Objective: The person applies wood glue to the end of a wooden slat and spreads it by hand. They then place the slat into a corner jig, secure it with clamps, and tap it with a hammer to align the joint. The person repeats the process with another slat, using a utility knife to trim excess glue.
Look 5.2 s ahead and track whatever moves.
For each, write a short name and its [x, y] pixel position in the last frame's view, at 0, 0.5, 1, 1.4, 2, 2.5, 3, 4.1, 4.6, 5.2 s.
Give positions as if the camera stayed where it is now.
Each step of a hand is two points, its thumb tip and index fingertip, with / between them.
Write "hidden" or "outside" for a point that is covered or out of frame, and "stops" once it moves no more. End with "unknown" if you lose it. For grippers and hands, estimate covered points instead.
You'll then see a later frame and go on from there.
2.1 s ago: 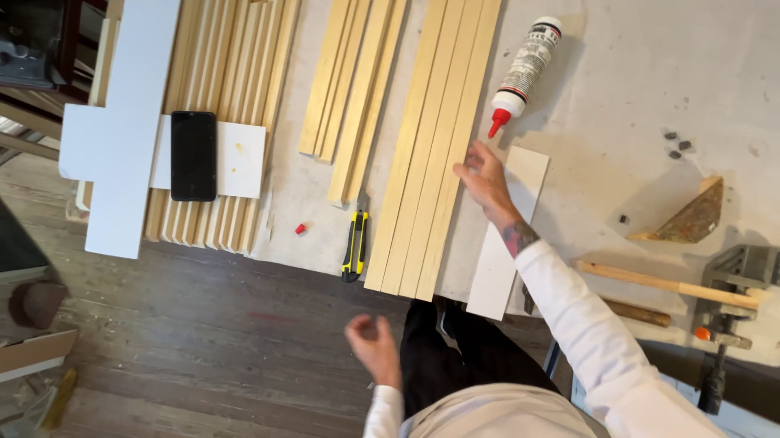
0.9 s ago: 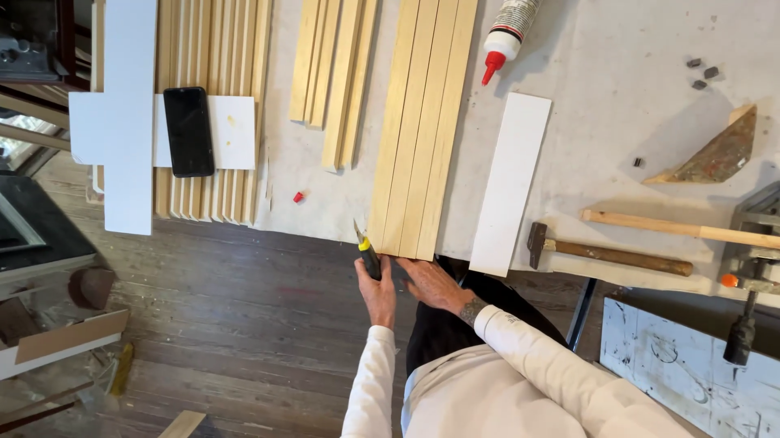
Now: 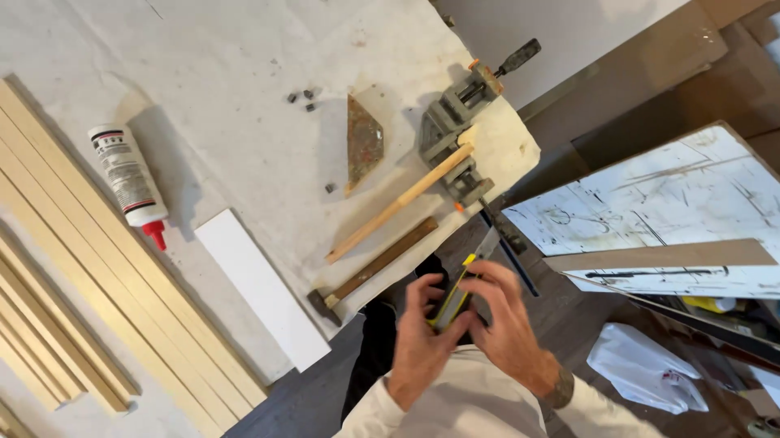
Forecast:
yellow and black utility knife: [456, 294] [514, 213] [579, 180] [571, 150] [504, 174] [502, 159] [501, 172] [501, 162] [518, 148] [563, 128]
left hand: [463, 314]/[437, 281] [534, 227]/[502, 214] [536, 187]/[512, 164] [456, 180]/[449, 157] [456, 180]/[444, 161] [458, 181]/[445, 163] [458, 181]/[445, 164] [458, 180]/[446, 164] [459, 184]/[446, 167] [465, 177]/[444, 151]
right hand: [461, 306]/[455, 288] [520, 202]/[508, 200] [547, 167]/[545, 150] [529, 149]/[536, 132] [486, 170]/[474, 155] [483, 157]/[471, 142] [483, 171]/[469, 149] [489, 127]/[466, 130] [491, 152]/[478, 136] [536, 135]/[528, 128]

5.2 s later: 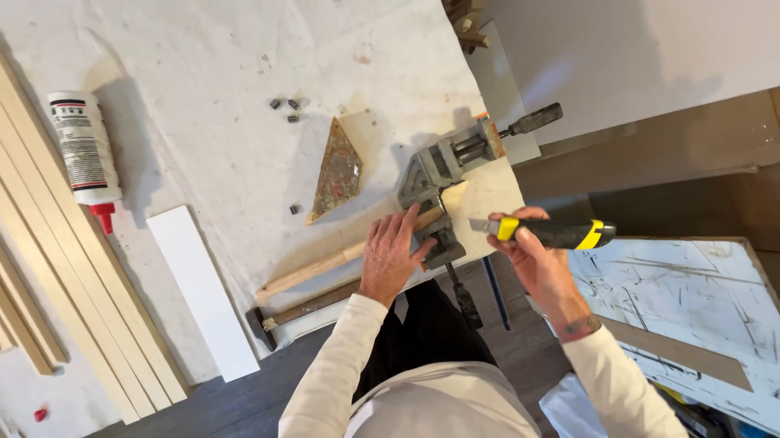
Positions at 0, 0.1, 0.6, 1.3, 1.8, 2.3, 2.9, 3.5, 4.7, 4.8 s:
yellow and black utility knife: [548, 232] [538, 243] [371, 317] outside [77, 410] [74, 403] stops
long pale wooden slat: [18, 326] [18, 326] [18, 326] [18, 326] [18, 326] outside outside outside outside outside
left hand: [435, 242]/[419, 210] [447, 263]/[431, 232] [213, 419]/[231, 418] outside outside [35, 330]/[8, 322] outside outside outside outside
right hand: [517, 230]/[513, 216] [514, 241]/[508, 227] [337, 355]/[333, 336] outside [55, 420]/[50, 424] outside outside outside outside outside/[0, 221]

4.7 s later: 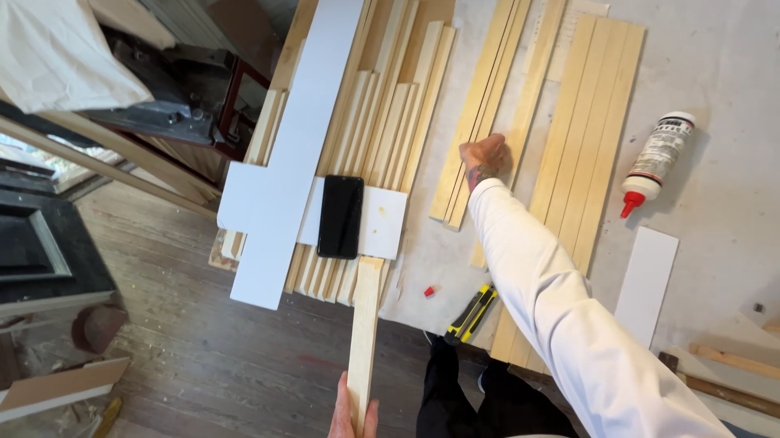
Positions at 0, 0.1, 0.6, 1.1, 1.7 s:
long pale wooden slat: [361, 365] [362, 366] [401, 324] [627, 404] outside
short grooved wooden slat: [486, 112] [488, 115] [644, 173] outside outside
left hand: [376, 404]/[342, 376] [375, 405]/[343, 375] [414, 366]/[389, 334] outside/[630, 417] outside
right hand: [470, 148]/[490, 143] [473, 149]/[491, 141] [599, 213]/[599, 200] outside/[661, 415] outside

